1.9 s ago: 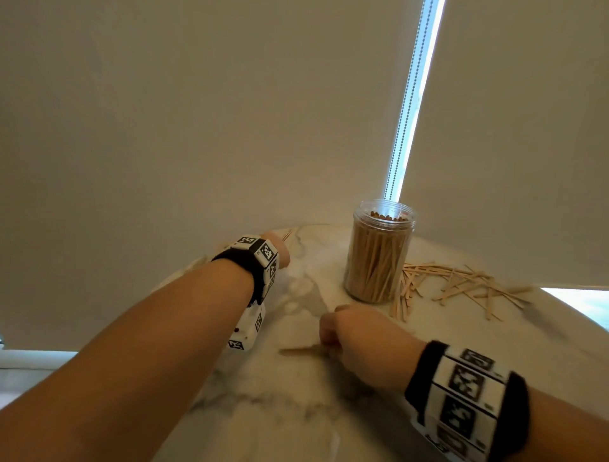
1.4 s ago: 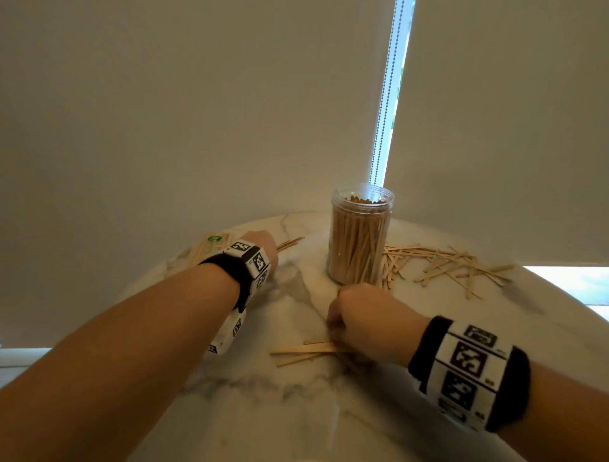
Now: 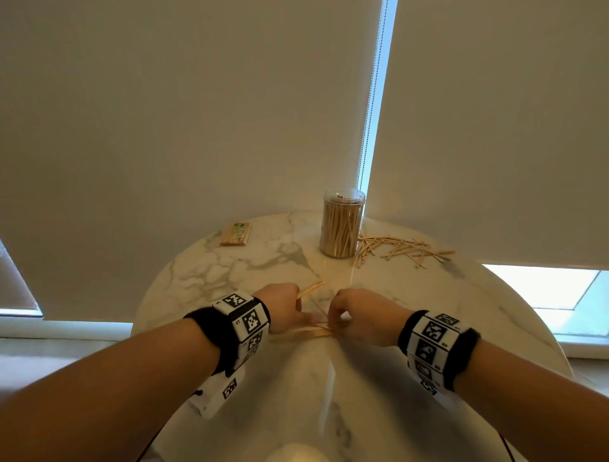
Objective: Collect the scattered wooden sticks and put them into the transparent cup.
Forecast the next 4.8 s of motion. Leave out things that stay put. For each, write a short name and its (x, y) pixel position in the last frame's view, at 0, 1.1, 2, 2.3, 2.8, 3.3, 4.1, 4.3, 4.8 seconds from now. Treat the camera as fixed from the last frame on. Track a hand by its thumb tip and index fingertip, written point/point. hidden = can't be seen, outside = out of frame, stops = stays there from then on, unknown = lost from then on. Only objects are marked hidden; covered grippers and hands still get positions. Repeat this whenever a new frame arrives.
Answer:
bunch of wooden sticks: (306, 291) (301, 256) (264, 251) (294, 227) (303, 200) (318, 207) (325, 219) (333, 227) (351, 229)
small bunch of wooden sticks: (316, 330) (352, 281) hidden hidden hidden hidden hidden hidden hidden
single wooden stick: hidden (320, 359) (311, 342) (337, 216) hidden hidden hidden hidden hidden
left hand: (316, 320)/(297, 309) (327, 246)/(319, 271) (272, 219)/(278, 235) (309, 209)/(315, 229) (307, 185)/(316, 198) (328, 199)/(344, 208) (290, 182)/(317, 197) (309, 201)/(315, 191) (342, 205)/(330, 201)
right hand: (336, 331)/(330, 322) (344, 278)/(343, 281) (340, 348)/(349, 348) (339, 239)/(341, 245) (315, 250)/(319, 241) (325, 230)/(325, 225) (336, 240)/(347, 252) (344, 241)/(352, 249) (360, 233)/(365, 239)

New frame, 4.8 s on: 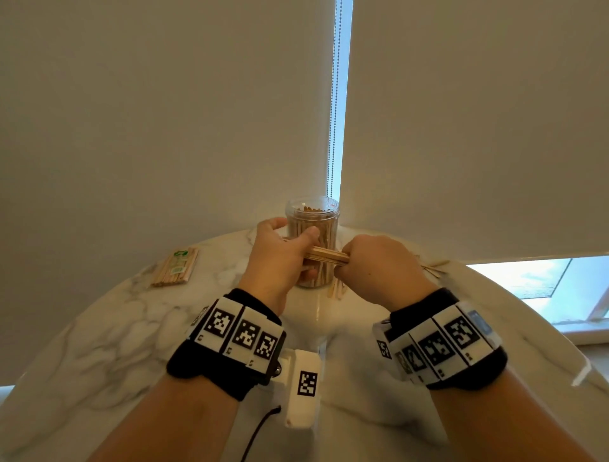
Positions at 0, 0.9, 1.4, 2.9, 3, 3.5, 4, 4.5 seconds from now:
bunch of wooden sticks: (325, 255) (328, 247) (314, 261) (311, 210) (310, 216) (312, 212) (312, 220) hidden
left hand: (310, 224)/(293, 218) (319, 231)/(310, 244) (296, 227)/(291, 250) (331, 230)/(287, 197) stops
right hand: (339, 260)/(346, 266) (335, 252)/(346, 251) (305, 275)/(322, 262) (297, 195)/(318, 186) (294, 201)/(312, 198) (305, 204)/(304, 205) (307, 209)/(303, 206) (353, 195)/(349, 205)

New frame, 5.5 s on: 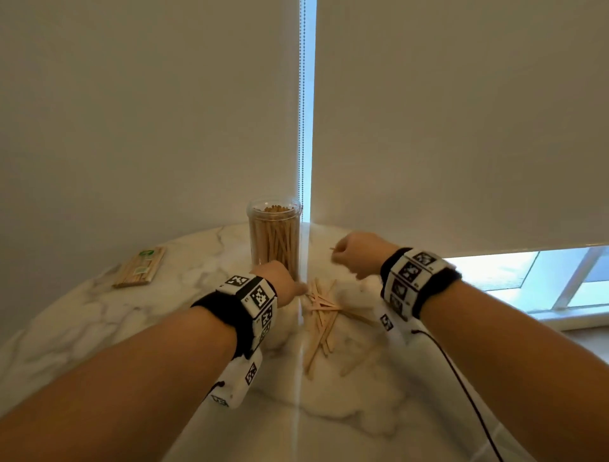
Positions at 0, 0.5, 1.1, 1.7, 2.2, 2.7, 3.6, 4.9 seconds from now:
bunch of wooden sticks: (325, 314) (341, 312) (292, 342) (288, 351) (293, 359) (298, 356) (289, 331) outside
left hand: (309, 284)/(283, 289) (338, 325)/(312, 302) (313, 344)/(280, 321) (289, 354)/(272, 337) (283, 368)/(280, 337) (297, 352)/(290, 342) (290, 321)/(289, 331) (37, 222)/(59, 269)
right hand: (337, 256)/(341, 264) (377, 287)/(377, 287) (297, 323)/(297, 325) (292, 357)/(284, 333) (303, 361)/(302, 342) (308, 340)/(309, 332) (319, 329)/(315, 303) (145, 458)/(184, 415)

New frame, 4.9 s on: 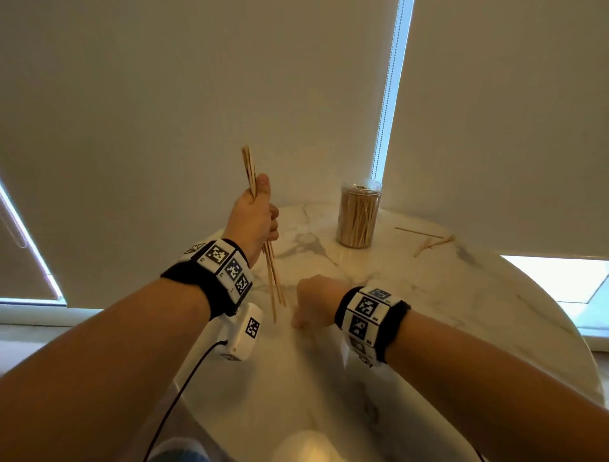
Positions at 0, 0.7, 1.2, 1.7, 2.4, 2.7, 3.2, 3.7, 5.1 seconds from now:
bunch of wooden sticks: (262, 229) (316, 239) (315, 210) (317, 209) (319, 199) (321, 204) (364, 205) (374, 221) (364, 212)
left hand: (263, 172)/(266, 200) (319, 204)/(327, 216) (312, 188)/(323, 195) (309, 181)/(320, 193) (317, 179)/(329, 202) (325, 188)/(332, 206) (373, 201)/(376, 218) (387, 237)/(371, 241) (360, 188)/(363, 205)
right hand: (292, 319)/(308, 306) (358, 235)/(360, 239) (342, 266)/(343, 266) (344, 263)/(343, 257) (356, 264)/(352, 260) (356, 258)/(361, 258) (376, 201)/(376, 202) (383, 191)/(378, 215) (384, 190)/(384, 213)

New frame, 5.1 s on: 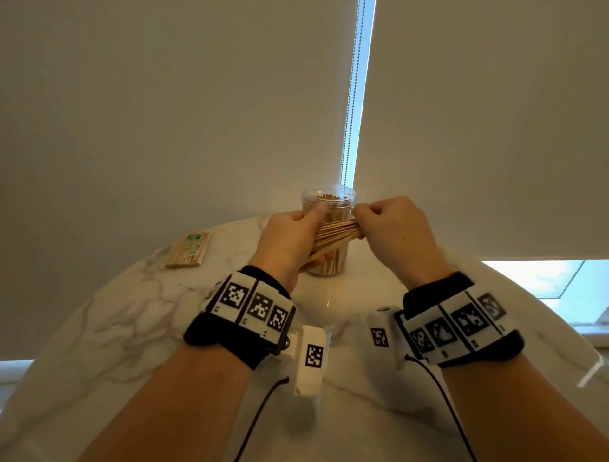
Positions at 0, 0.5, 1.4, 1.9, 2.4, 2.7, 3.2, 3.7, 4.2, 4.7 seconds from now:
bunch of wooden sticks: (333, 235) (348, 234) (340, 183) (331, 200) (328, 195) (331, 201) (332, 201) (329, 205) (331, 201) hidden
left hand: (325, 201)/(331, 224) (338, 206)/(344, 231) (370, 210)/(294, 177) (352, 224)/(303, 181) (349, 223)/(302, 184) (350, 222)/(303, 184) (349, 223)/(304, 184) (348, 222)/(302, 184) (349, 223)/(303, 184) (356, 247)/(317, 240)
right hand: (359, 203)/(361, 235) (360, 196)/(376, 233) (348, 153)/(359, 167) (330, 186)/(332, 182) (323, 176)/(324, 181) (324, 187)/(319, 190) (321, 186)/(320, 191) (324, 200)/(322, 199) (323, 192)/(324, 191) (404, 217)/(412, 224)

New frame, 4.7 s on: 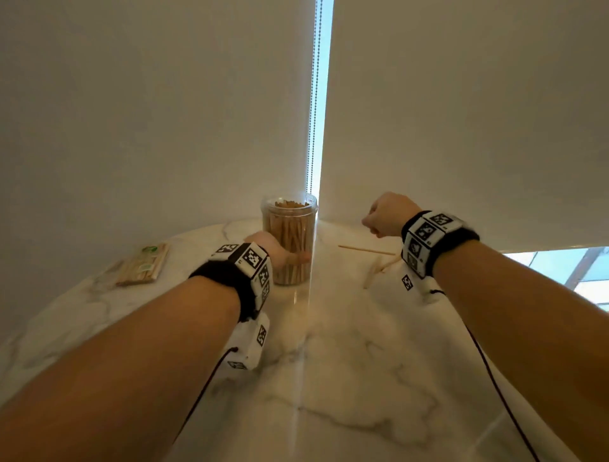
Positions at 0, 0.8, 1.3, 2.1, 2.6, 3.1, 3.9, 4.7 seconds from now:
small bunch of wooden sticks: (381, 267) (380, 258) (335, 288) (302, 252) (307, 287) (262, 254) (277, 244) (338, 189)
left hand: (317, 257)/(280, 249) (385, 285)/(374, 279) (350, 288)/(342, 283) (303, 246)/(311, 263) (321, 245)/(326, 277) (250, 228)/(233, 199) (253, 222)/(264, 212) (282, 232)/(245, 205)
right hand: (366, 222)/(374, 228) (387, 278)/(384, 277) (395, 264)/(395, 261) (298, 298)/(296, 303) (311, 221)/(294, 220) (281, 295)/(286, 303) (290, 244)/(286, 269) (362, 181)/(350, 187)

